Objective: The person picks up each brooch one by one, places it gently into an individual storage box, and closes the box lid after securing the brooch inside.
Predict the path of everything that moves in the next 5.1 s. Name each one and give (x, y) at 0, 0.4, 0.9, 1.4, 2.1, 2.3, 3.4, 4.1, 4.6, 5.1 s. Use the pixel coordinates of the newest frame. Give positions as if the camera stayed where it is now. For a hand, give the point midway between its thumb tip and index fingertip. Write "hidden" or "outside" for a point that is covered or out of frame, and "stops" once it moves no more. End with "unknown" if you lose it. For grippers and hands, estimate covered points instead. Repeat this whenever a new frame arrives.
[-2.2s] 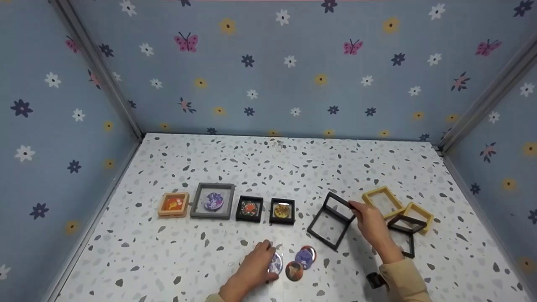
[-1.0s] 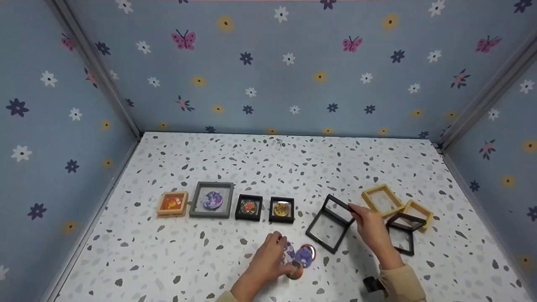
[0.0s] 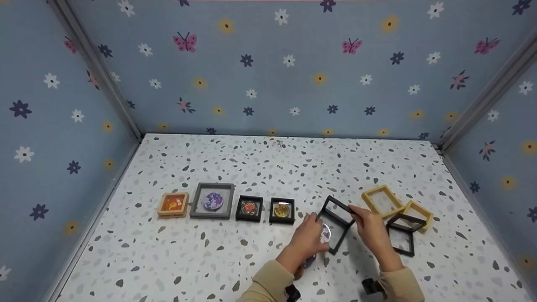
left hand: (317, 231) (324, 231) (325, 232) (326, 231) (317, 224) (312, 224) (302, 232) stops
right hand: (344, 206) (344, 207) (344, 207) (344, 207) (343, 207) (343, 208) (329, 234) (325, 245) stops

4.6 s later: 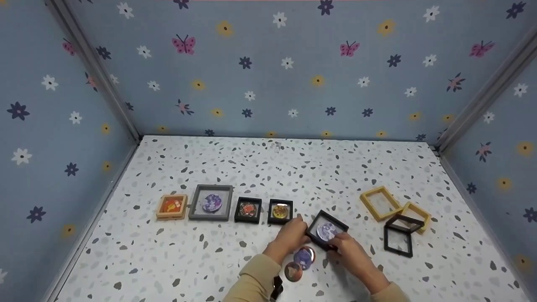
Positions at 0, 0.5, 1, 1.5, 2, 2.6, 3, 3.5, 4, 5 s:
large black display box: (327, 231) (326, 231) (326, 229) (324, 226) (321, 219) (318, 214) (315, 211) stops
pale lavender round brooch: (327, 232) (326, 231) (326, 229) (324, 226) (322, 220) (319, 214) (315, 211) stops
left hand: (300, 233) (298, 233) (296, 249) (297, 257) (296, 258) (297, 255) (296, 257) (295, 258) (297, 253) (299, 255)
right hand: (321, 245) (320, 245) (321, 242) (321, 239) (321, 231) (319, 224) (317, 219) (316, 219) (325, 219) (394, 218)

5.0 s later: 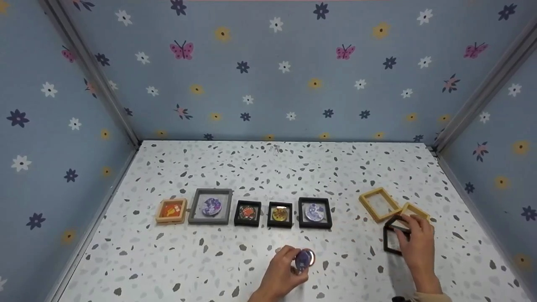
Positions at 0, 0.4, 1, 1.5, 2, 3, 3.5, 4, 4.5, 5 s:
small black display box: (397, 238) (398, 238) (398, 239) (387, 242) (374, 245) (347, 250) (338, 252) stops
dark purple round brooch: (302, 261) (301, 261) (300, 261) (300, 261) (304, 261) (308, 262) (312, 260) (323, 255) (332, 254) (334, 254)
left hand: (299, 257) (298, 259) (297, 258) (297, 258) (302, 257) (305, 257) (310, 256) (320, 253) (324, 250) (326, 252)
right hand: (392, 219) (404, 218) (406, 219) (397, 225) (384, 231) (356, 237) (345, 239) stops

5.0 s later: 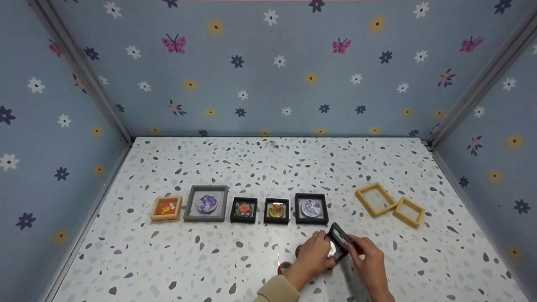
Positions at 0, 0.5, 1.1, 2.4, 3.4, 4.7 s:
left hand: (322, 248) (323, 250) (324, 245) (309, 249) (308, 248) (290, 229)
right hand: (340, 235) (340, 235) (341, 236) (338, 239) (322, 259) (332, 260)

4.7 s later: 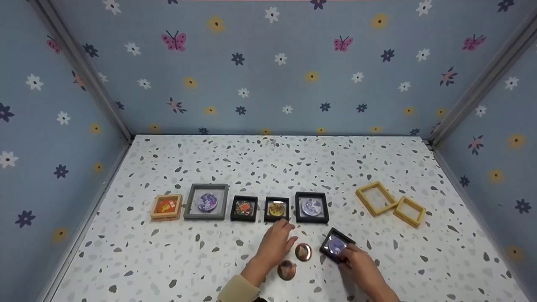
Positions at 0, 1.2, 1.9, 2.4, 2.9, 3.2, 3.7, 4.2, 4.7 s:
small black display box: (337, 246) (347, 224) (344, 211) (342, 208) stops
dark purple round brooch: (336, 246) (347, 224) (344, 211) (342, 208) stops
orange-brown round brooch: (286, 270) (287, 269) (288, 269) (290, 269) (290, 269) (288, 268) (284, 266) (281, 262) (279, 258)
left hand: (290, 228) (284, 265) (283, 268) (281, 269) (280, 271) (280, 269) (281, 265) (280, 259) (277, 254)
right hand: (333, 258) (350, 230) (346, 217) (344, 212) (343, 209) (349, 206) (361, 203) (366, 203) (365, 204)

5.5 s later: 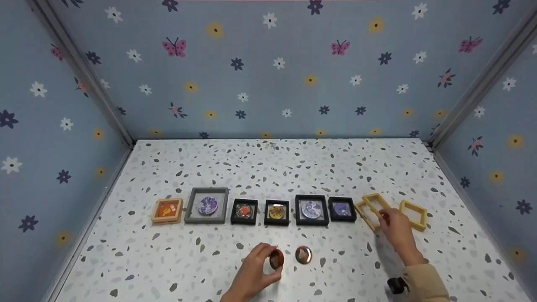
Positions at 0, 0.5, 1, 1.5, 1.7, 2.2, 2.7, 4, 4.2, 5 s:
orange-brown round brooch: (276, 259) (276, 258) (276, 257) (278, 257) (277, 257) (280, 257) (285, 256) (314, 254) (320, 254) (331, 258)
large yellow display box: (374, 213) (374, 224) (373, 235) (365, 243) (362, 245) (348, 251) (338, 254) stops
left hand: (275, 253) (275, 253) (274, 252) (275, 252) (276, 252) (278, 251) (283, 250) (311, 251) (316, 251) (324, 256)
right hand: (373, 211) (380, 219) (383, 229) (377, 234) (373, 235) (363, 236) (353, 236) (351, 231) stops

